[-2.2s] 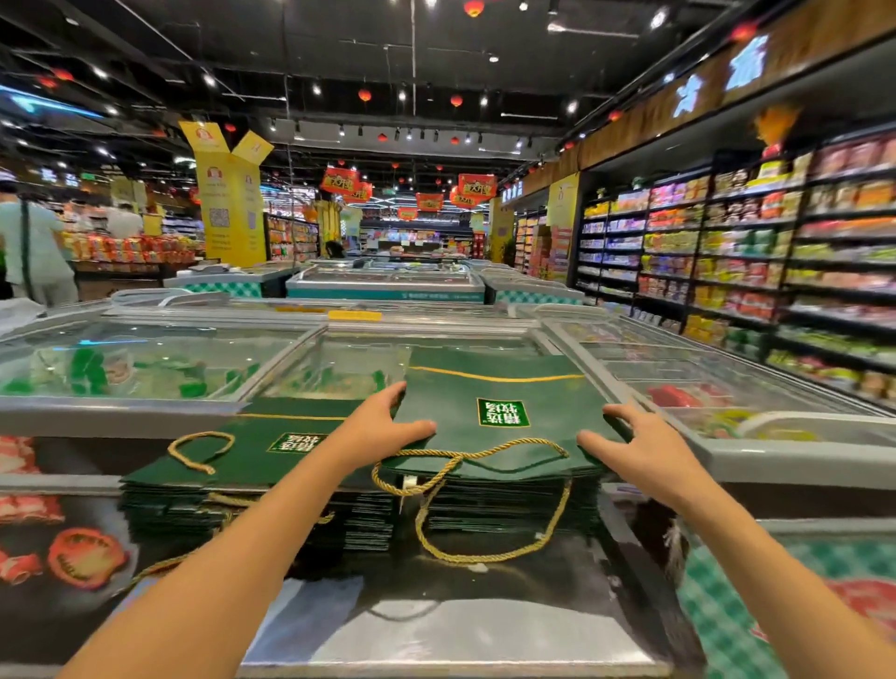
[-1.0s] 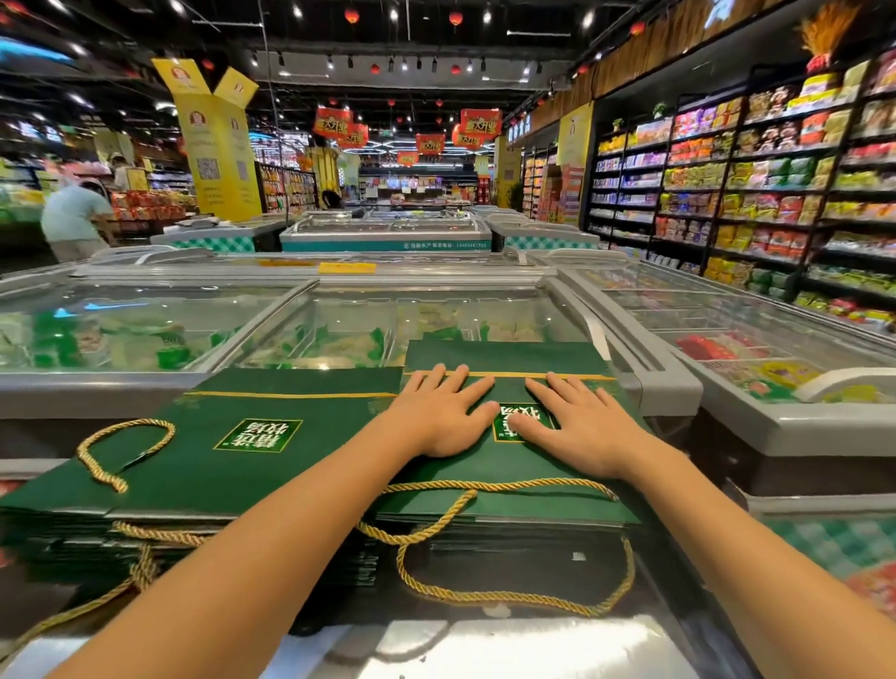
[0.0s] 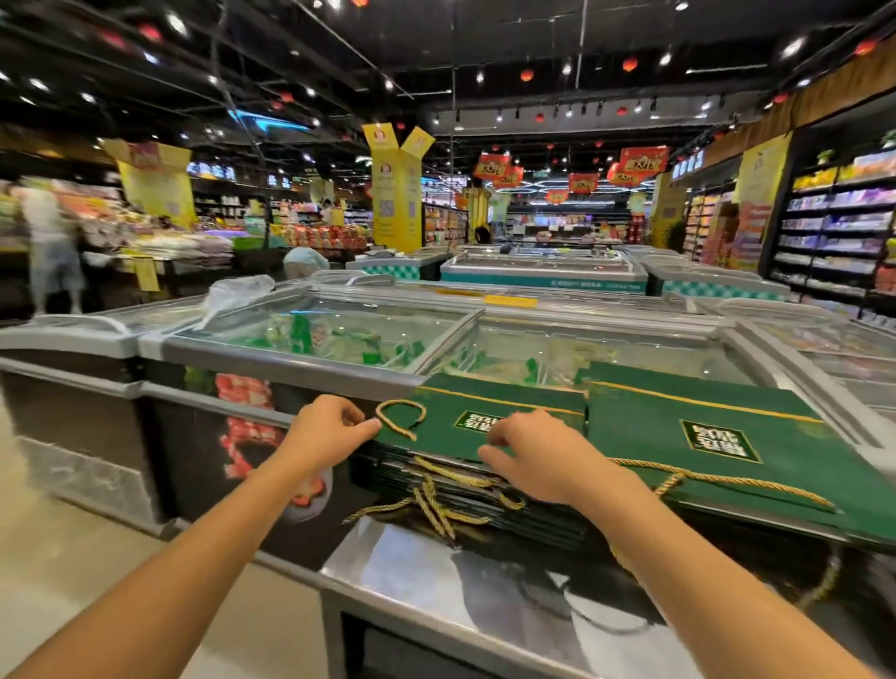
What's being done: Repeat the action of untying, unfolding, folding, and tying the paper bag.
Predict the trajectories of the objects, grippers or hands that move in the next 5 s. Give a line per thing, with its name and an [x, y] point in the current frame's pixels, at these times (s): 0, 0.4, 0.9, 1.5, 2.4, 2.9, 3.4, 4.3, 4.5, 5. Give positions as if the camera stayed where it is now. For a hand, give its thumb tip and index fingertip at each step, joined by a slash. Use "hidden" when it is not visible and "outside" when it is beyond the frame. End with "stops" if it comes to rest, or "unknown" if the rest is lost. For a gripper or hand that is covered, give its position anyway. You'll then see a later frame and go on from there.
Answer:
green paper bag with gold rope handles: [480, 421] [475, 427] [448, 461] [448, 472] [450, 471] [443, 484] [439, 487] [444, 485] stops
left hand: [380, 425]/[365, 431] [369, 433]/[357, 427] [314, 495]/[307, 478] [311, 508]/[311, 484] [374, 496]/[386, 492] [490, 517]/[501, 519] [508, 514]/[522, 517] [508, 526]/[528, 519] [515, 518]/[533, 513] [521, 513]/[543, 511]
right hand: [481, 448]/[497, 459] [468, 470]/[477, 459] [470, 539]/[469, 502] [526, 583]/[527, 543] [526, 588]/[524, 555] [543, 572]/[535, 545] [548, 566]/[539, 544] [554, 561]/[553, 554] [542, 563]/[537, 543] [532, 543]/[528, 554]

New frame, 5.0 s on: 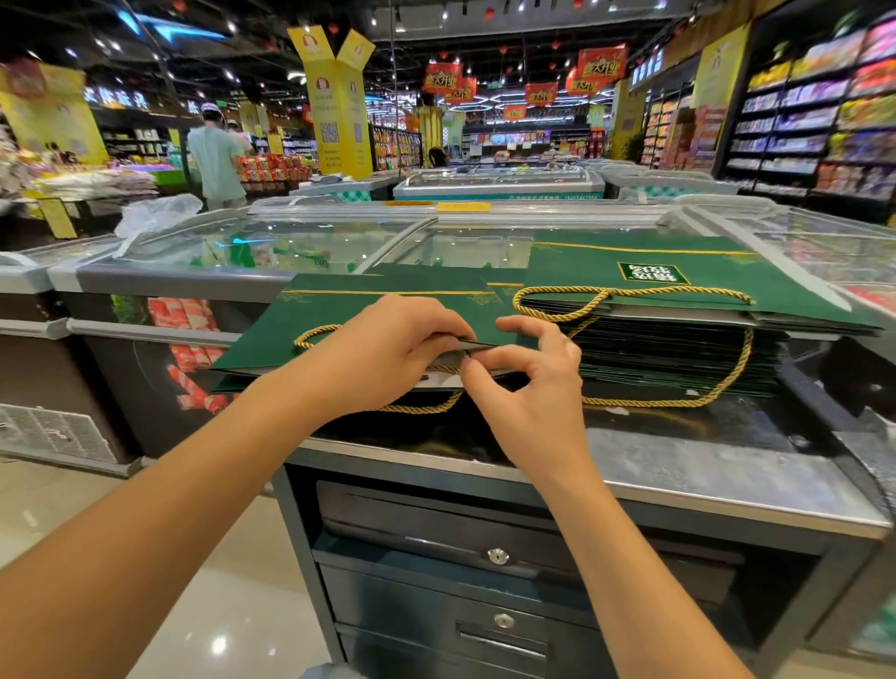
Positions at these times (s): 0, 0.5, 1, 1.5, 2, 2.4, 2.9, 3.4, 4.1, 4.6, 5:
green paper bag with gold rope handles: [378, 321] [377, 317] [385, 319] [384, 319] [381, 320] [381, 318] [383, 320] [379, 318] [372, 313] [355, 149] [373, 202]
left hand: [453, 335]/[476, 335] [426, 339]/[452, 330] [364, 323]/[370, 327] [355, 321]/[364, 316] [352, 235]/[360, 235] [331, 173]/[342, 166] [332, 209]/[348, 201] [256, 340]/[254, 338] [228, 323]/[263, 318] [282, 336]/[312, 332] [313, 360]/[301, 323]
right hand: [466, 366]/[463, 374] [489, 375]/[490, 388] [480, 358]/[463, 353] [474, 366]/[457, 357] [474, 366]/[456, 356] [475, 363]/[456, 353] [475, 366]/[456, 355] [477, 354]/[465, 332] [371, 364]/[329, 298] [425, 186]/[392, 180] [436, 220]/[423, 202]

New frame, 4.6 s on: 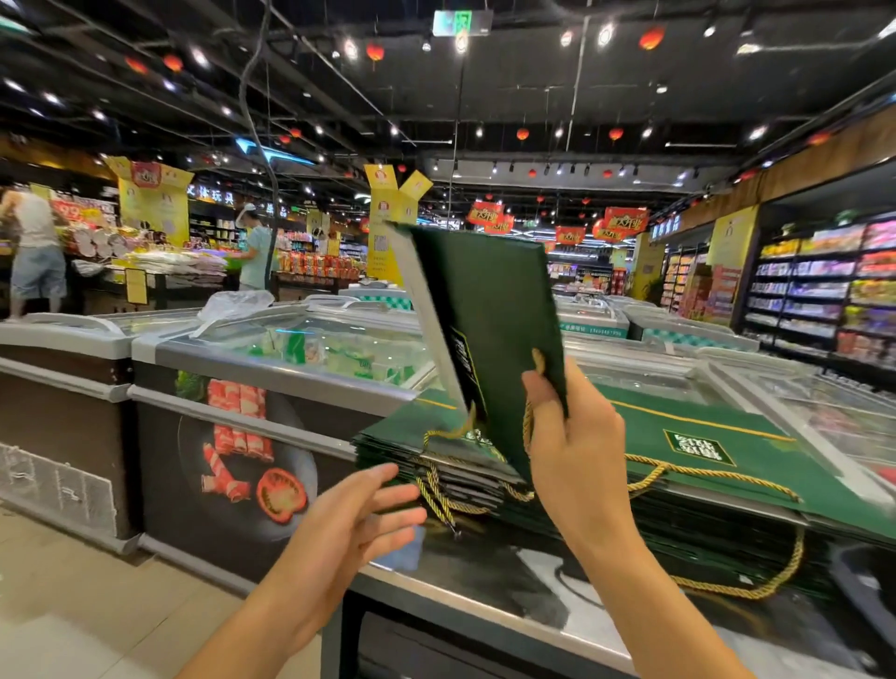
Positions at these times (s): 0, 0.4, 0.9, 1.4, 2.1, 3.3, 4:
green paper bag with gold rope handles: [483, 343] [482, 372] [434, 469] [440, 479] [431, 482] [442, 494] [453, 476]
left hand: [385, 470]/[401, 465] [407, 496]/[396, 456] [319, 496]/[331, 458] [341, 478]/[332, 443] [358, 512]/[360, 484] [371, 512]/[377, 485] [370, 483]/[387, 470]
right hand: [532, 376]/[509, 370] [536, 401]/[525, 383] [469, 548]/[467, 585] [441, 542]/[436, 493] [422, 506]/[418, 499] [460, 407]/[453, 386] [424, 492]/[400, 463]

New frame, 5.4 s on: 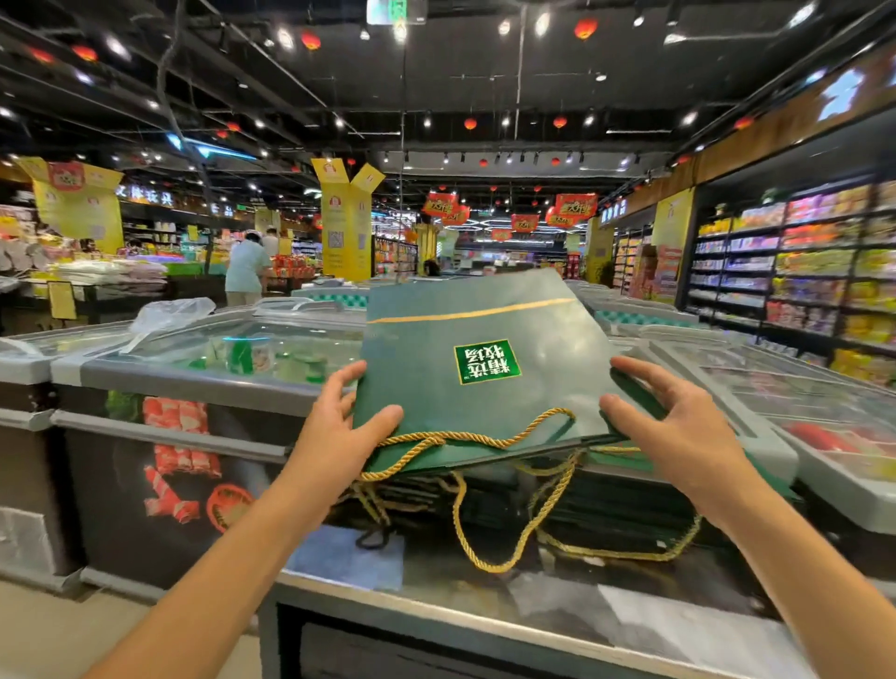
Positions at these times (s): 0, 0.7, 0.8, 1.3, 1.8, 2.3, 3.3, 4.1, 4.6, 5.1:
green paper bag with gold rope handles: [486, 364] [623, 405] [626, 414] [621, 423] stops
green paper bag with gold rope handles: hidden [419, 428] [419, 428] [419, 428] [419, 428] [419, 428] [412, 436] [396, 465] [385, 469] [385, 472]
left hand: [395, 412]/[375, 367] [560, 412]/[530, 383] [560, 418]/[534, 390] [587, 374]/[576, 349] [595, 427]/[589, 402] [522, 403]/[522, 401] [314, 464]/[327, 457] [322, 496]/[353, 474] [435, 487]/[445, 485] [437, 493]/[447, 498]
right hand: [599, 401]/[610, 354] [738, 433]/[744, 412] [740, 441]/[743, 419] [674, 394]/[677, 369] [616, 438]/[624, 412] [605, 403]/[609, 403] [438, 472]/[438, 471] [466, 555]/[467, 528] [470, 555]/[473, 531] [473, 548]/[475, 528]

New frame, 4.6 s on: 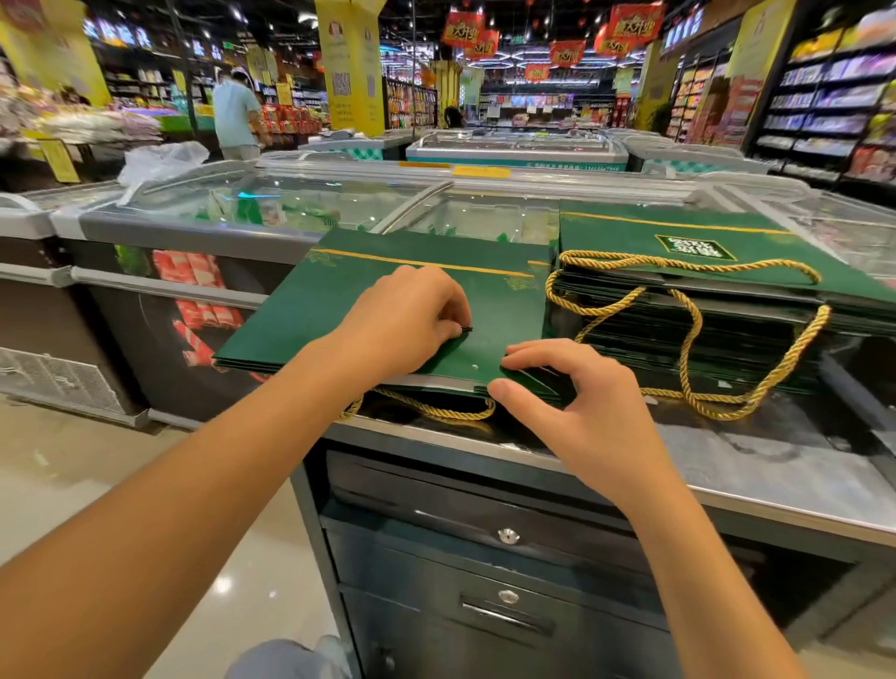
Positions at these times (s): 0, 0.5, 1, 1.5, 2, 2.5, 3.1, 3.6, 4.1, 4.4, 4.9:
green paper bag with gold rope handles: [399, 304] [397, 305] [400, 303] [396, 303] [405, 302] [409, 302] [418, 301] stops
left hand: [457, 321]/[469, 320] [460, 323]/[472, 329] [463, 335]/[474, 342] [481, 336]/[493, 336] [472, 349]/[494, 338] [494, 334]/[519, 333] [491, 343]/[521, 340] [423, 369]/[436, 336] [411, 283]/[410, 291] [408, 248]/[416, 244] [423, 164]/[433, 155]
right hand: [499, 388]/[503, 365] [503, 381]/[506, 361] [507, 376]/[506, 360] [513, 367]/[506, 359] [526, 363]/[537, 350] [515, 356]/[516, 354] [523, 397]/[525, 403] [551, 349]/[545, 334] [530, 358]/[511, 351] stops

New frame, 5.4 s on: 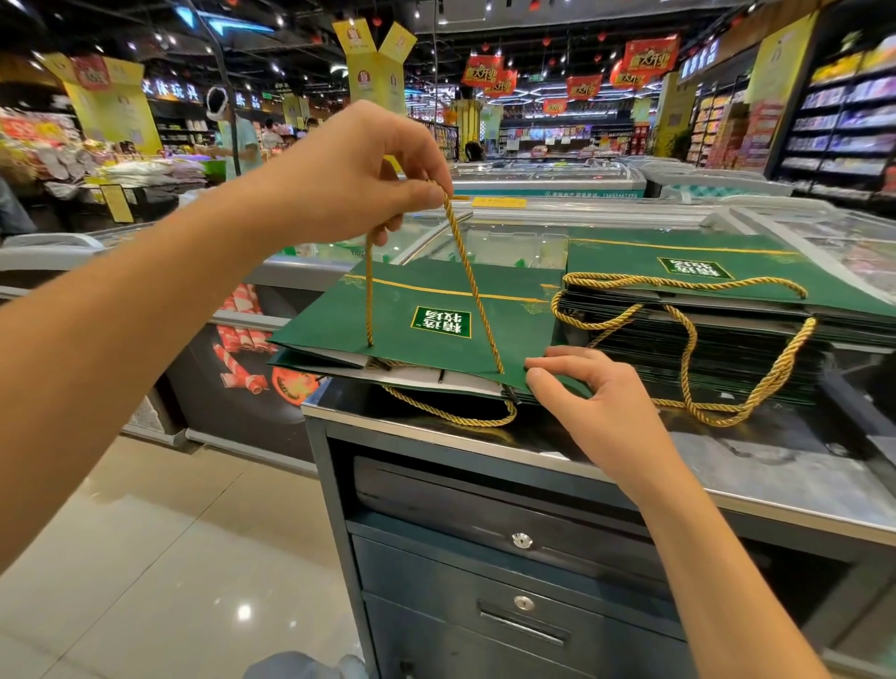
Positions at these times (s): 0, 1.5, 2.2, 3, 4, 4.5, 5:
green paper bag with gold rope handles: [441, 322] [429, 319] [403, 312] [465, 204] [422, 344] [410, 338] [401, 348]
left hand: [437, 194]/[441, 192] [294, 336]/[314, 347] [236, 299]/[286, 313] [361, 367]/[377, 362] [303, 362]/[324, 348] [339, 376]/[358, 363] [339, 380]/[351, 367]
right hand: [533, 370]/[521, 361] [511, 373]/[534, 342] [397, 346]/[370, 282] [514, 227]/[503, 222] [419, 393]/[410, 352] [403, 333]/[408, 338] [401, 225]/[415, 235]

